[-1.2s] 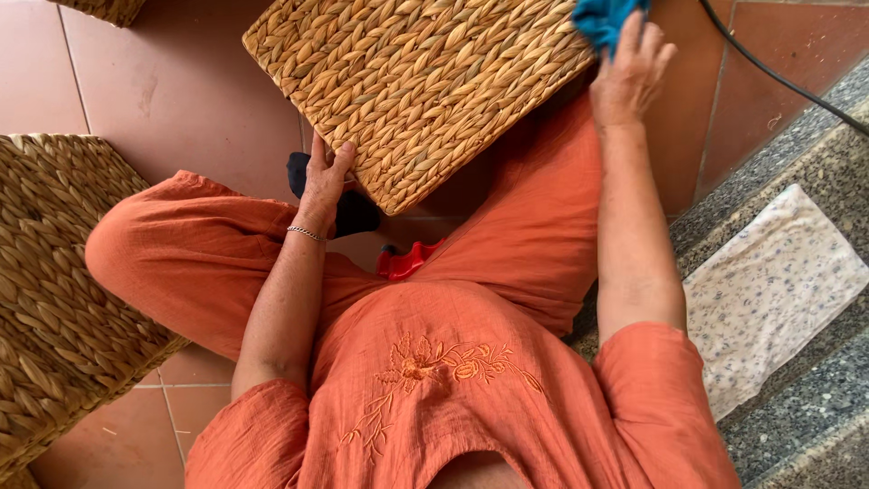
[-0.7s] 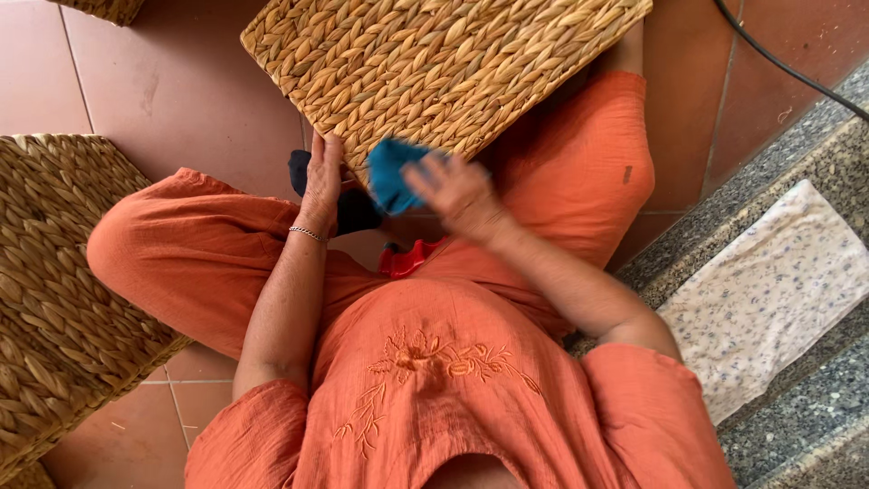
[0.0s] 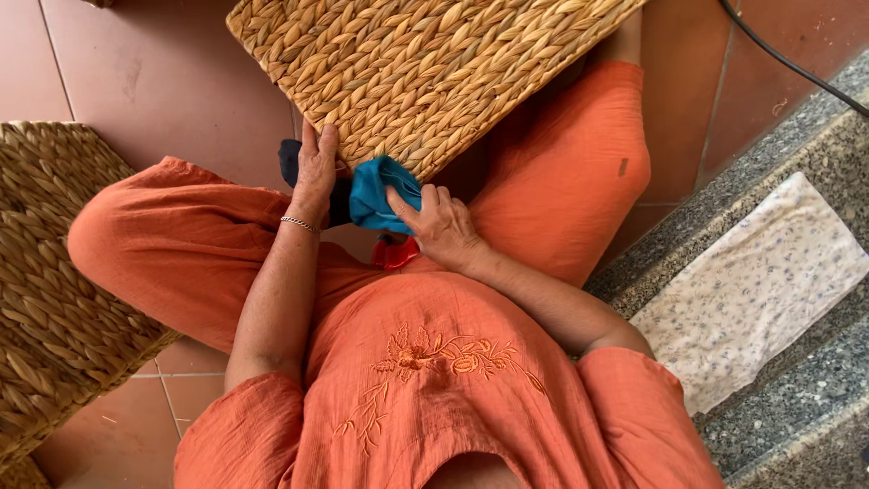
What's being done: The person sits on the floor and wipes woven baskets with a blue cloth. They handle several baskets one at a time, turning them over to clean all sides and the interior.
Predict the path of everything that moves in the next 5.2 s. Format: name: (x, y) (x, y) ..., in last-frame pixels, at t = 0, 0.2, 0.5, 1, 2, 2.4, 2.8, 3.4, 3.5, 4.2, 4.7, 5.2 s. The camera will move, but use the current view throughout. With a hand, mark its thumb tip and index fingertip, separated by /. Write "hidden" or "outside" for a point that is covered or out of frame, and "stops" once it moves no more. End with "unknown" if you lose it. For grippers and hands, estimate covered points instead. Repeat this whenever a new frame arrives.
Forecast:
woven rectangular basket: (421, 65) (421, 63) (426, 57) (425, 63) (427, 54) (431, 43) (428, 39) (441, 50) (437, 51) outside outside (483, 69)
blue cloth: (380, 193) (462, 107) (562, 11) (402, 177) outside (417, 159) outside outside outside outside outside (527, 21)
left hand: (331, 127)/(316, 110) (331, 120)/(314, 101) (331, 123)/(316, 104) (332, 127)/(319, 109) (331, 127)/(314, 109) (312, 122)/(296, 115) (234, 59)/(251, 61) (239, 47)/(273, 56) (239, 47)/(280, 57) (277, 116)/(234, 79) (386, 177)/(350, 126) (394, 245)/(389, 188)
right hand: (423, 198)/(396, 177) (509, 130)/(493, 94) (555, 68)/(571, 21) (426, 214)/(420, 158) (598, 23)/(637, 4) (440, 173)/(443, 137) outside outside outside outside outside (554, 57)/(560, 74)

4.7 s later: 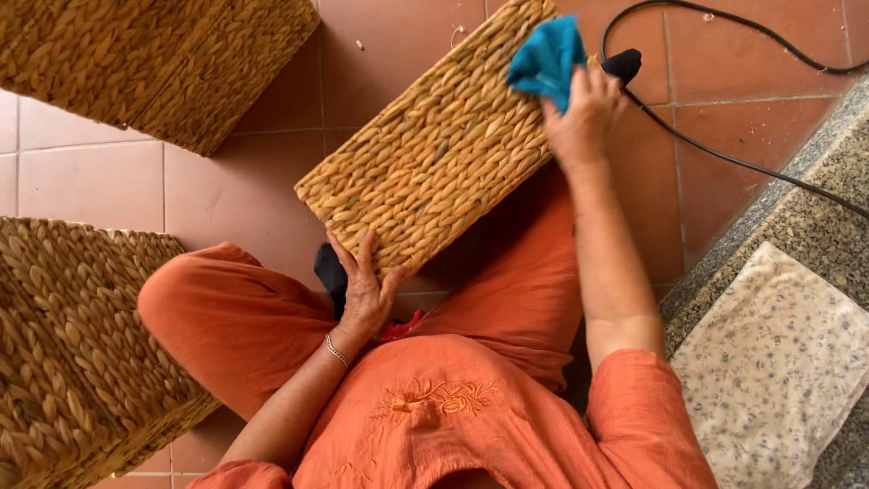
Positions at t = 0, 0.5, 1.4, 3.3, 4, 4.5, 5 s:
woven rectangular basket: (437, 143) (470, 184) (485, 191) (470, 225) (475, 216) (492, 199) (483, 203)
blue cloth: (546, 60) (496, 151) (398, 298) hidden (460, 160) (465, 201) (641, 155)
left hand: (398, 269)/(370, 229) (403, 328)/(397, 275) (399, 197)/(412, 224) (359, 213)/(351, 244) (356, 215)/(361, 240) stops
right hand: (544, 93)/(575, 70) (520, 172)/(527, 184) (452, 294)/(452, 302) unknown

